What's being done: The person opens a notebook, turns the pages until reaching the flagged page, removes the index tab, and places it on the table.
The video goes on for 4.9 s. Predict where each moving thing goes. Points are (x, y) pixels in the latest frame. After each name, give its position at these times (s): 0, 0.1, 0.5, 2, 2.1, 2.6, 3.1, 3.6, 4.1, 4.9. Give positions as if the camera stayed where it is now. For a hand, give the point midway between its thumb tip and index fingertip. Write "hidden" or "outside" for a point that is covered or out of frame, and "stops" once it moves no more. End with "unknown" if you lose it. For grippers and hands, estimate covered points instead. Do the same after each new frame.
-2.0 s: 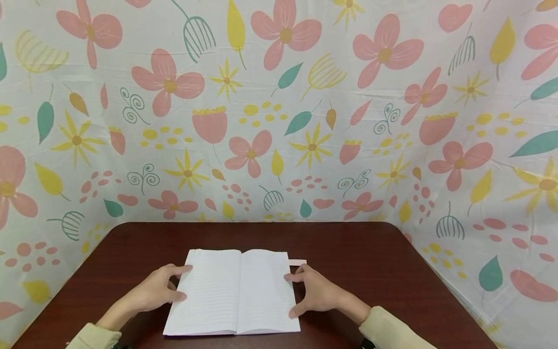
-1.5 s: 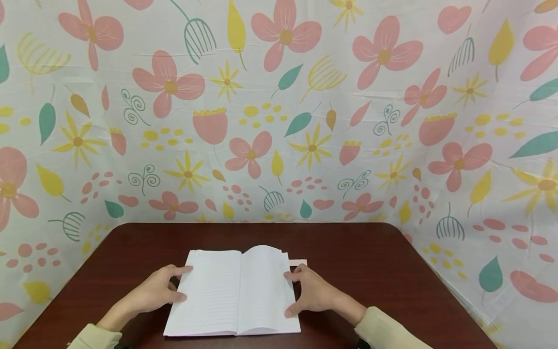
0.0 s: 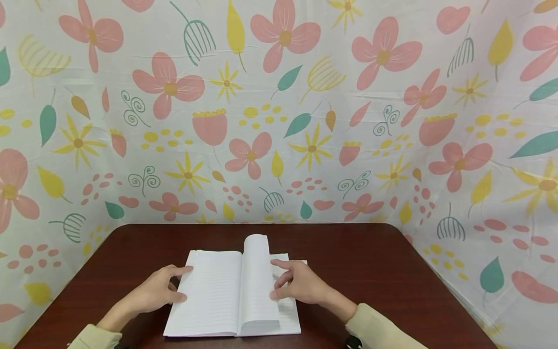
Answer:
right hand: (279, 277) (278, 276) (272, 275) (248, 281) (247, 282) (241, 285) (239, 290) (243, 291) (244, 292) (283, 289)

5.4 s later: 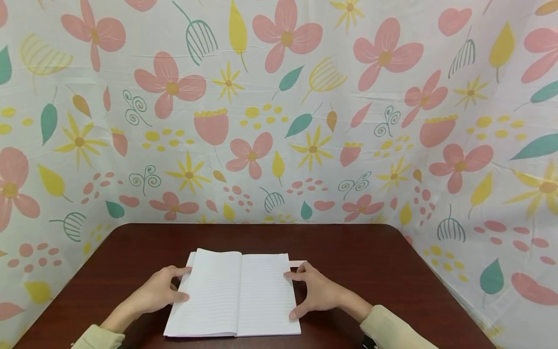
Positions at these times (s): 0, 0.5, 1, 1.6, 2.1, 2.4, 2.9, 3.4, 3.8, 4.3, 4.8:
right hand: (295, 293) (295, 296) (293, 292) (290, 283) (285, 271) (279, 272) (266, 273) (256, 275) (247, 276) (240, 280) (232, 286)

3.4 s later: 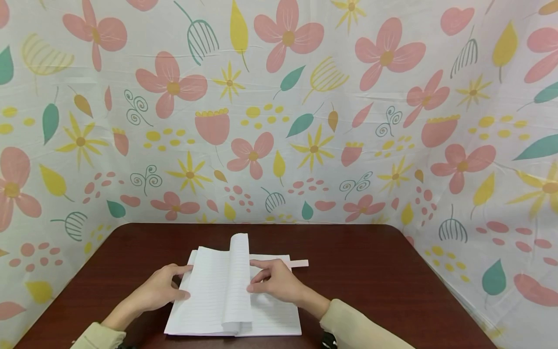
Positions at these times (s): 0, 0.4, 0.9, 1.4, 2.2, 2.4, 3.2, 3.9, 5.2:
left hand: (200, 281) (200, 281) (200, 281) (200, 281) (200, 282) (200, 283) (202, 285) (205, 290) (252, 292)
right hand: (257, 275) (248, 276) (241, 280) (233, 286) (234, 290) (235, 290) (236, 290) (238, 290) (300, 260)

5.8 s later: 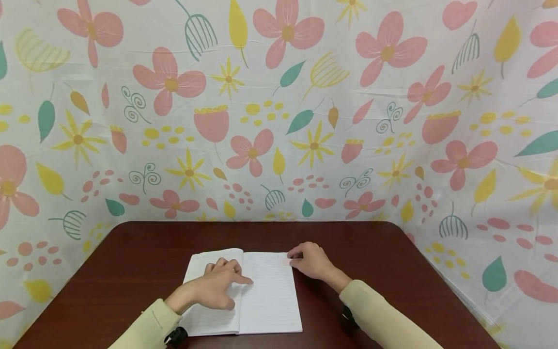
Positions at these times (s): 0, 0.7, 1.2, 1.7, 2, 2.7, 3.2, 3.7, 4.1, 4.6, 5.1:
pink index tab: (289, 261) (288, 261) (288, 261) (290, 261) (300, 258) (318, 261) (315, 261) (312, 260) stops
right hand: (298, 260) (298, 261) (297, 261) (298, 261) (308, 257) (326, 260) (322, 260) stops

